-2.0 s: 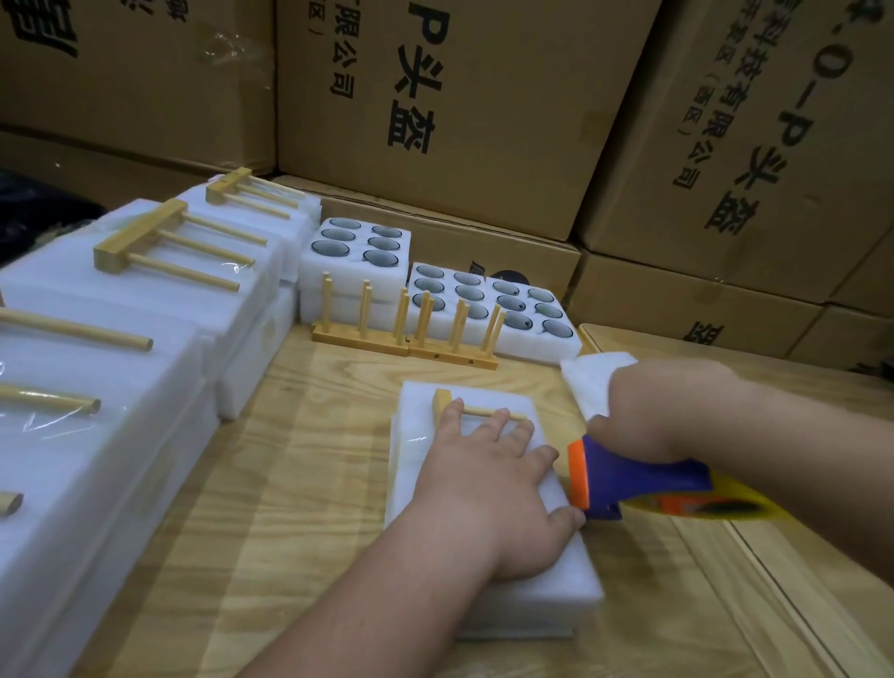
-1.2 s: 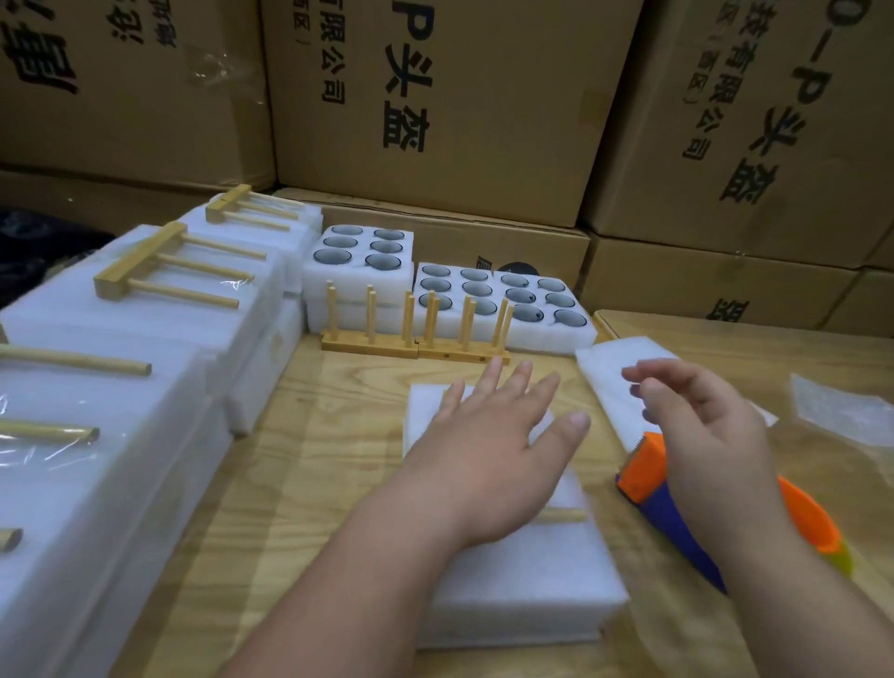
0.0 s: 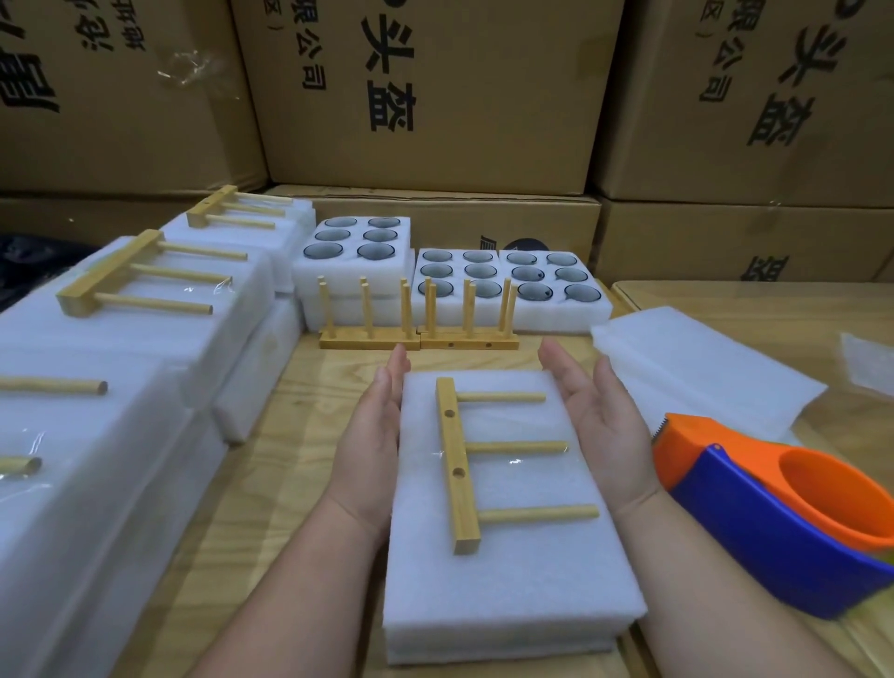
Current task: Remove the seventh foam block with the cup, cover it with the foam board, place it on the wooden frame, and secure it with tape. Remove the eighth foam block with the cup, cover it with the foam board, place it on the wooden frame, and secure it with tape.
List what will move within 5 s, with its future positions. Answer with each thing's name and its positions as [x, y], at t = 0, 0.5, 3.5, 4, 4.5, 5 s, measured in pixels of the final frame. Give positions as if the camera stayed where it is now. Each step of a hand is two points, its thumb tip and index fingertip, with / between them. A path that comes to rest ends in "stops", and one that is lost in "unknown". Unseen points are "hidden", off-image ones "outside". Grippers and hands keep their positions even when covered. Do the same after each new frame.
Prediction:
taped foam package with wooden rack: [503, 503] [504, 508] hidden [234, 179] stops

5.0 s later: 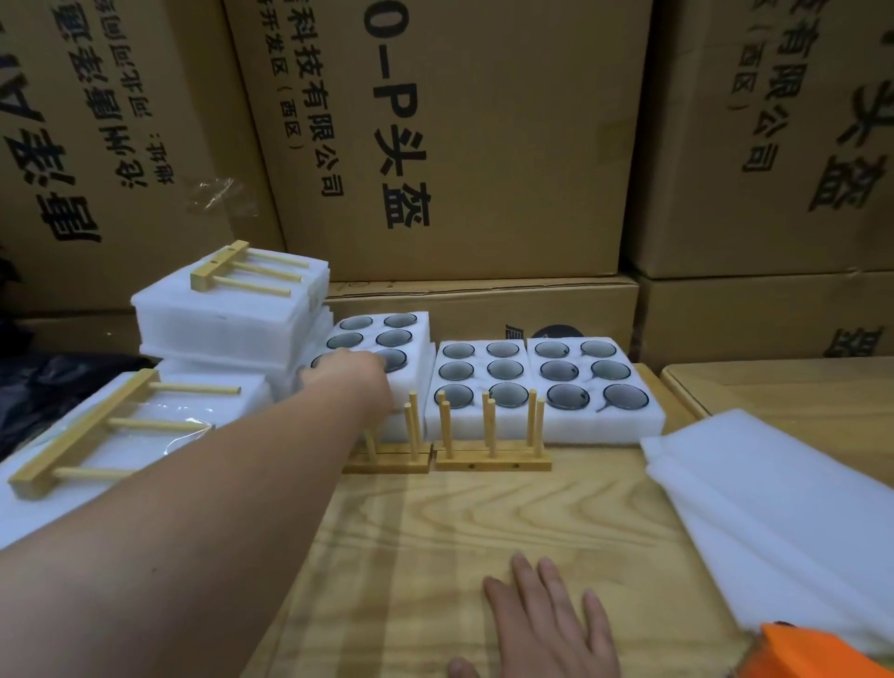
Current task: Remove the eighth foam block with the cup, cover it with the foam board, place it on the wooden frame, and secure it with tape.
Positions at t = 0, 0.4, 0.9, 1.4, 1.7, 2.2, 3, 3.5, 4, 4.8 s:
foam block with six glass cups: [370, 350] [373, 310] [380, 306] outside outside [481, 669] outside outside outside outside
thin white foam board: [789, 503] [789, 503] [789, 503] [789, 503] [789, 503] [789, 503] [789, 503] [782, 500] [801, 473] [502, 630]
left hand: [381, 399]/[393, 377] [386, 373]/[391, 331] [442, 431]/[415, 367] outside [321, 649]/[353, 570] [354, 607]/[359, 541] [327, 574]/[356, 580] [323, 575]/[358, 579] [320, 575]/[353, 585] [336, 587]/[363, 584]
right hand: outside/[476, 667] [441, 647]/[475, 546] [531, 563]/[519, 554] [585, 537]/[562, 526] [568, 547]/[550, 521] [515, 608]/[514, 515] [662, 411]/[643, 404] [798, 524]/[883, 496] [810, 489]/outside [567, 647]/[561, 560]

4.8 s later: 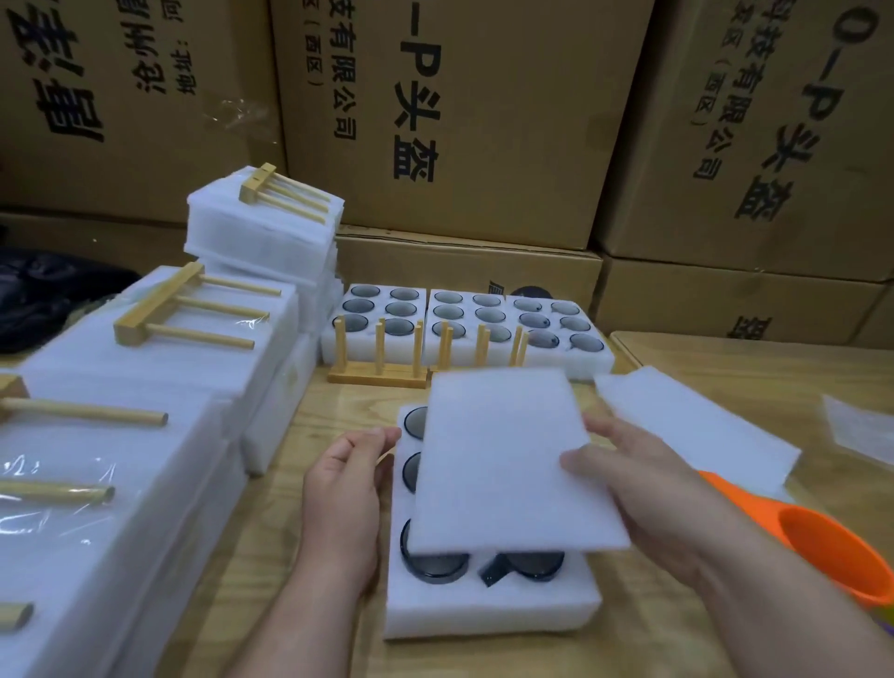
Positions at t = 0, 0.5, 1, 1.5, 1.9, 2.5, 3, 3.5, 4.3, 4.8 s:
foam block with six glass cups: [482, 566] [493, 602] [491, 610] stops
thin white foam board: [510, 461] [486, 482] [488, 488] [486, 492] stops
wooden three-peg rack: [481, 352] [481, 352] [481, 352] [481, 352] [481, 352] [481, 352] [481, 352] [477, 369] [503, 327] [502, 386]
left hand: [385, 434]/[402, 437] [404, 461]/[400, 404] [402, 473]/[409, 408] [401, 465]/[407, 409] [392, 465]/[407, 412] [363, 430]/[376, 416] [370, 432]/[386, 426] [373, 432]/[388, 422] [373, 431]/[388, 422] [381, 435]/[398, 428]
right hand: [557, 465]/[551, 422] [531, 430]/[519, 406] [547, 480]/[510, 416] [549, 487]/[517, 417] [541, 481]/[517, 418] [580, 411]/[563, 389] [499, 321]/[490, 328] [493, 333]/[483, 338] [544, 291]/[543, 302] [564, 380]/[561, 371]

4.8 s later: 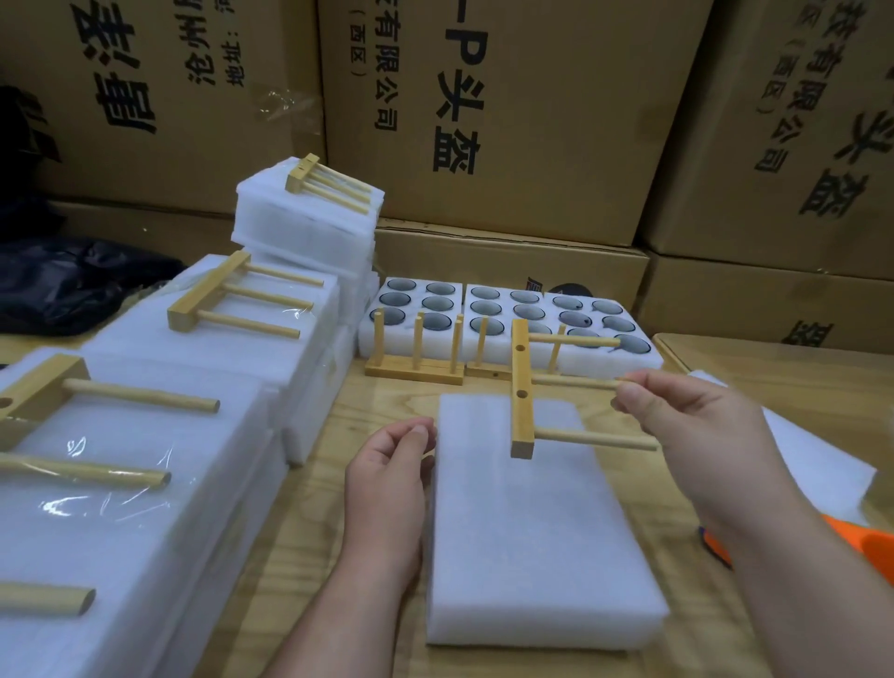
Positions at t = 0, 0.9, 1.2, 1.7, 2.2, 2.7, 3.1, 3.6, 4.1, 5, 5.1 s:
orange and blue tape dispenser: [845, 548] [845, 548] [845, 548] [845, 548] [845, 548] [845, 548] [845, 548] [834, 591] [804, 498] [693, 487] [676, 472]
foam block with six glass cups: [538, 628] [538, 628] [538, 628] [538, 628] [545, 636] [538, 660] [530, 664] [533, 668] outside stops
thin white foam board: [531, 500] [531, 500] [531, 500] [531, 500] [538, 507] [541, 525] [547, 538] [575, 552] hidden hidden hidden
wooden three-peg rack: [552, 386] [521, 457] [522, 463] [520, 465] [522, 470] [520, 481] [518, 488] [523, 491] [585, 527] stops
left hand: [423, 431]/[442, 425] [423, 431]/[442, 428] [445, 442]/[452, 415] [440, 451]/[455, 415] [446, 465]/[475, 408] [451, 445]/[488, 429] [430, 497]/[472, 463] [428, 531]/[461, 500] [529, 535]/[534, 455] [611, 410]/[651, 406] [570, 375]/[602, 389]
right hand: [621, 382]/[620, 373] [581, 440]/[576, 434] [573, 457]/[579, 459] [562, 448]/[570, 451] [614, 420]/[561, 407] [624, 428]/[579, 421] [659, 455]/[603, 454] [807, 538]/[871, 552] [835, 586]/outside [828, 637]/[760, 536] [804, 593]/[764, 524]

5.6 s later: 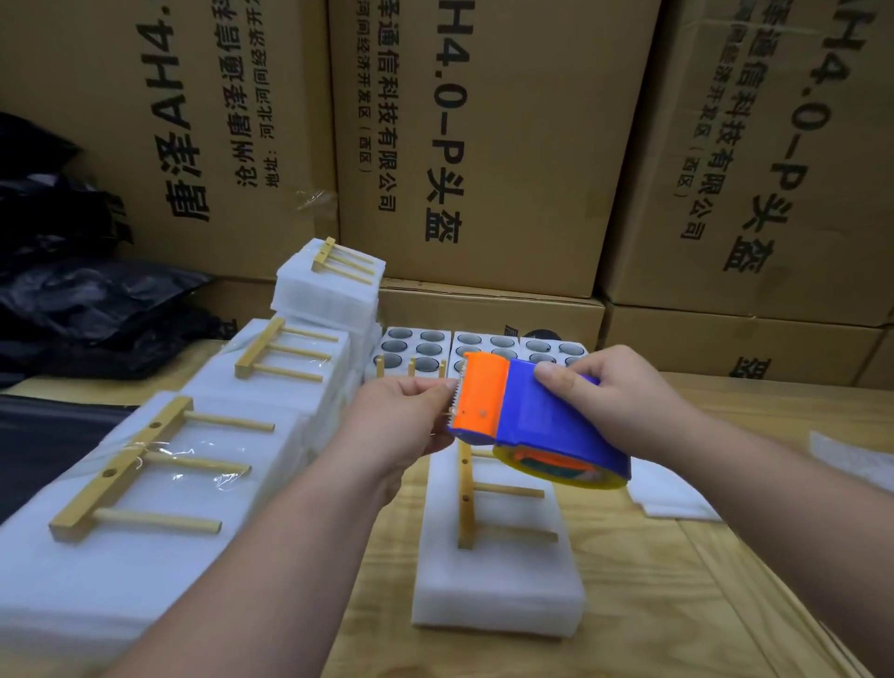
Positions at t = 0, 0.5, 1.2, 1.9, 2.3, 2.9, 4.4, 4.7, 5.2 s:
orange and blue tape dispenser: [538, 417] [553, 411] [551, 403] [537, 418] [539, 441] [588, 448] [588, 437] [595, 441] [593, 450]
left hand: [450, 380]/[465, 397] [458, 369]/[468, 388] [454, 332]/[462, 347] [468, 285]/[473, 305] [462, 313]/[469, 331] [392, 286]/[403, 302] [410, 499]/[420, 510] [425, 503]/[399, 498] [530, 474]/[470, 406]
right hand: [539, 366]/[578, 414] [555, 367]/[578, 405] [566, 367]/[585, 409] [556, 408]/[546, 423] [546, 460]/[528, 432] [607, 473]/[590, 446] [533, 378]/[569, 410] [539, 382]/[577, 416] [545, 388]/[590, 422]

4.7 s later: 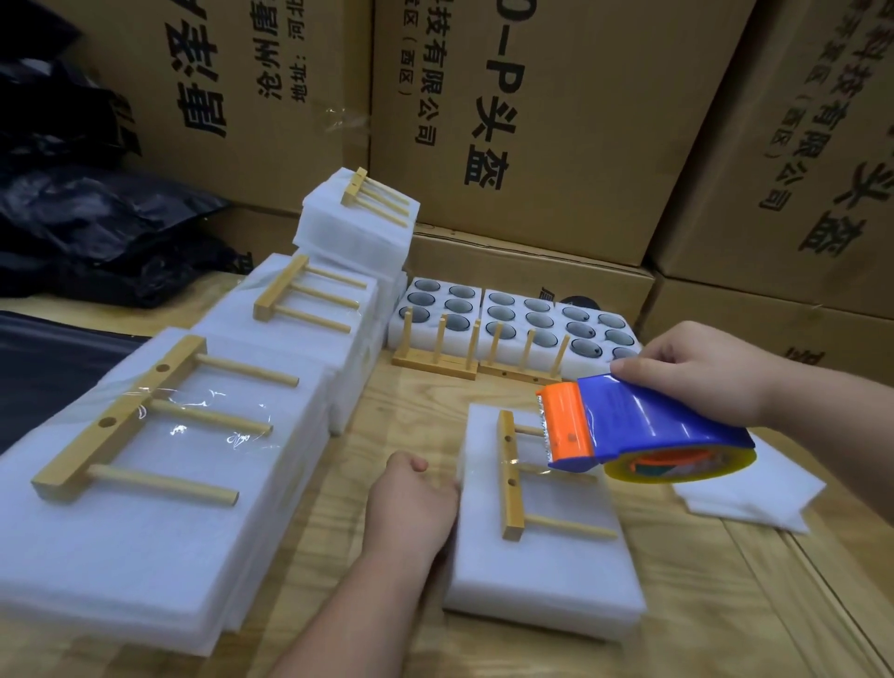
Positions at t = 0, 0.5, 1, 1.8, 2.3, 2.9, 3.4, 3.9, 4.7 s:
orange and blue tape dispenser: [645, 428] [645, 436] [647, 451] [720, 485] [751, 506] [707, 485] [650, 481] [646, 488] [631, 485]
left hand: [454, 476]/[425, 466] [593, 468]/[515, 377] [606, 517]/[542, 405] [607, 522]/[533, 414] [606, 521]/[549, 417] [605, 516]/[572, 444] [565, 475]/[570, 441] stops
right hand: [605, 360]/[643, 403] [609, 367]/[659, 411] [614, 381]/[675, 418] [695, 428]/[744, 465] [707, 449]/[760, 486] [623, 437]/[674, 435] [596, 416]/[607, 423] [606, 417]/[608, 431] [577, 398]/[549, 390]

